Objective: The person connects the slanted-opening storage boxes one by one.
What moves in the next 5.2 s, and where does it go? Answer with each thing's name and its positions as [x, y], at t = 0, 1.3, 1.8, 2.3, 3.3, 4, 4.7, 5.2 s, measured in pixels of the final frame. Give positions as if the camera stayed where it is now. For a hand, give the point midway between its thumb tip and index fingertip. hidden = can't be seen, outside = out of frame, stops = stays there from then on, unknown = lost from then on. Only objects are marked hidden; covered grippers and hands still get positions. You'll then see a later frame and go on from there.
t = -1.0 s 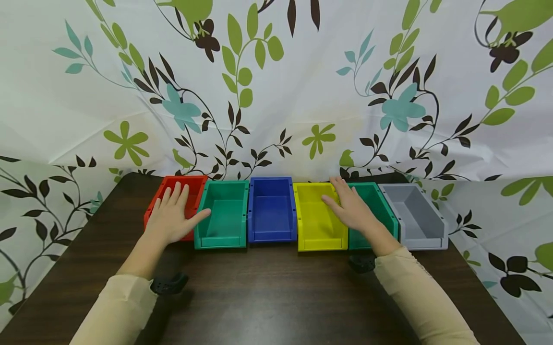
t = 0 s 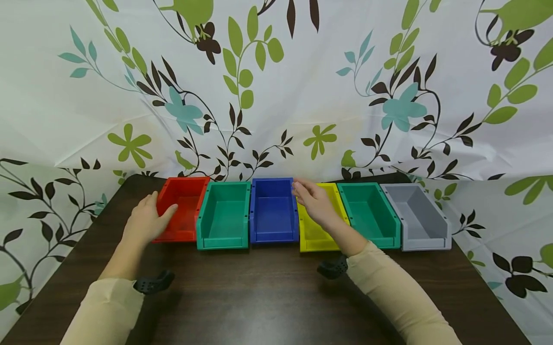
red storage bin: [180, 209] [172, 210] [167, 211] stops
green storage bin: [225, 215] [218, 216] [215, 217] [215, 216] [220, 201] [217, 200] stops
left hand: [158, 200] [141, 208] stops
right hand: [292, 182] [240, 192] [232, 201] [234, 206] [242, 190] [238, 191] [208, 180] [183, 196]

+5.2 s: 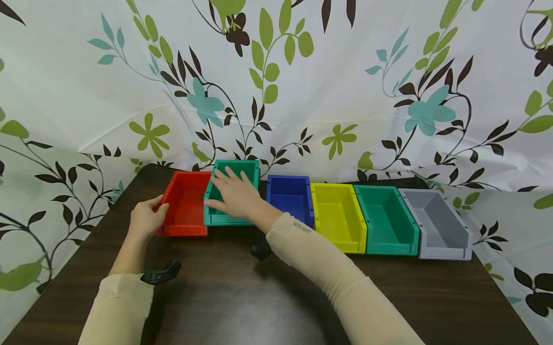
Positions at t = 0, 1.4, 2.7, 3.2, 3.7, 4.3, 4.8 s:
green storage bin: [232, 193] [234, 198] [235, 203] stops
left hand: [156, 200] [158, 199] [158, 198] [159, 196] [164, 192] [194, 191] [207, 198]
right hand: [202, 190] [203, 198] [204, 204] [207, 203] [218, 202] [242, 201] [278, 197]

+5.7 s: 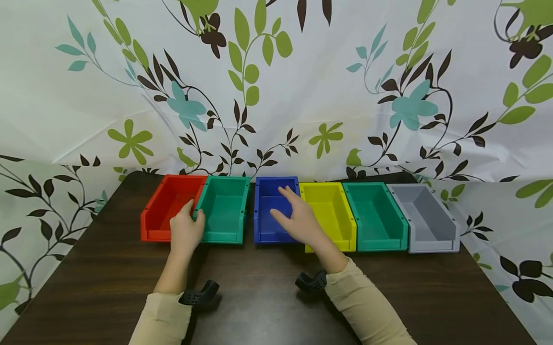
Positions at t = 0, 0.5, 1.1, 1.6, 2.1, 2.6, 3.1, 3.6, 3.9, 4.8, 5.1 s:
blue storage bin: [277, 210] [277, 210] [271, 207] [270, 206] [272, 206] [271, 202] [269, 200] [268, 199] [268, 198] stops
right hand: [272, 200] [271, 201] [276, 199] [288, 207] [291, 202] [291, 197] [289, 197] [289, 197] [288, 196] [280, 189] [268, 181]

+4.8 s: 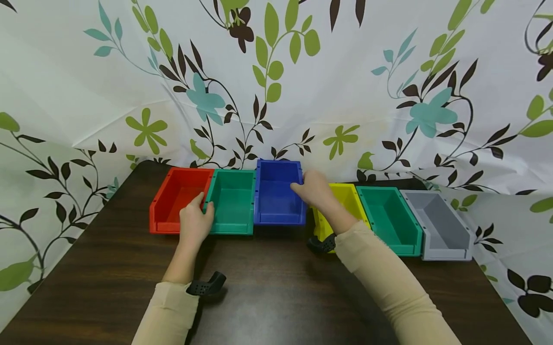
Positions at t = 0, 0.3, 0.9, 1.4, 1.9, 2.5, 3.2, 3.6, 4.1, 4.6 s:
right hand: [295, 187] [282, 179] [251, 196] [249, 198] unknown

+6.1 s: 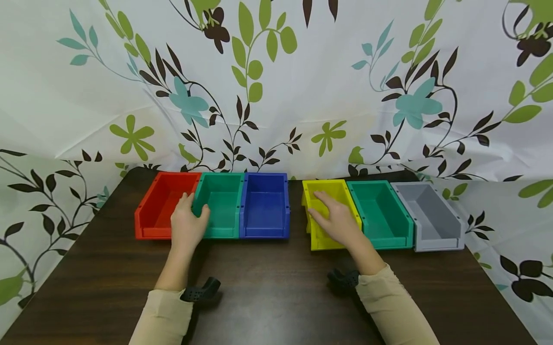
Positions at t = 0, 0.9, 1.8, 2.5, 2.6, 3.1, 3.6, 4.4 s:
yellow storage bin: [333, 214] [332, 214] [315, 212] [313, 204] [312, 203] [311, 196] stops
left hand: [193, 200] [239, 198] [229, 201] stops
right hand: [310, 202] [337, 193] [334, 201] [335, 195] [335, 193] [333, 187] stops

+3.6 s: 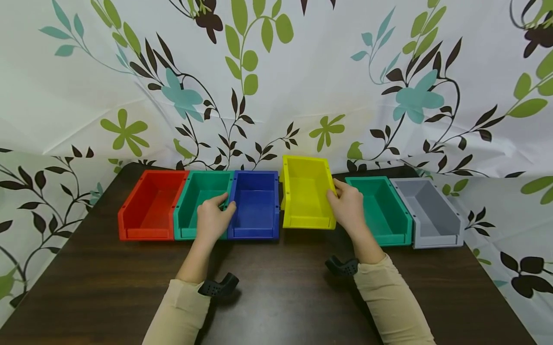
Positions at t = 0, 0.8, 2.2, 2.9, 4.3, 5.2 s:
right hand: [331, 184] [330, 182] [325, 182] [283, 201] [282, 205] [281, 209]

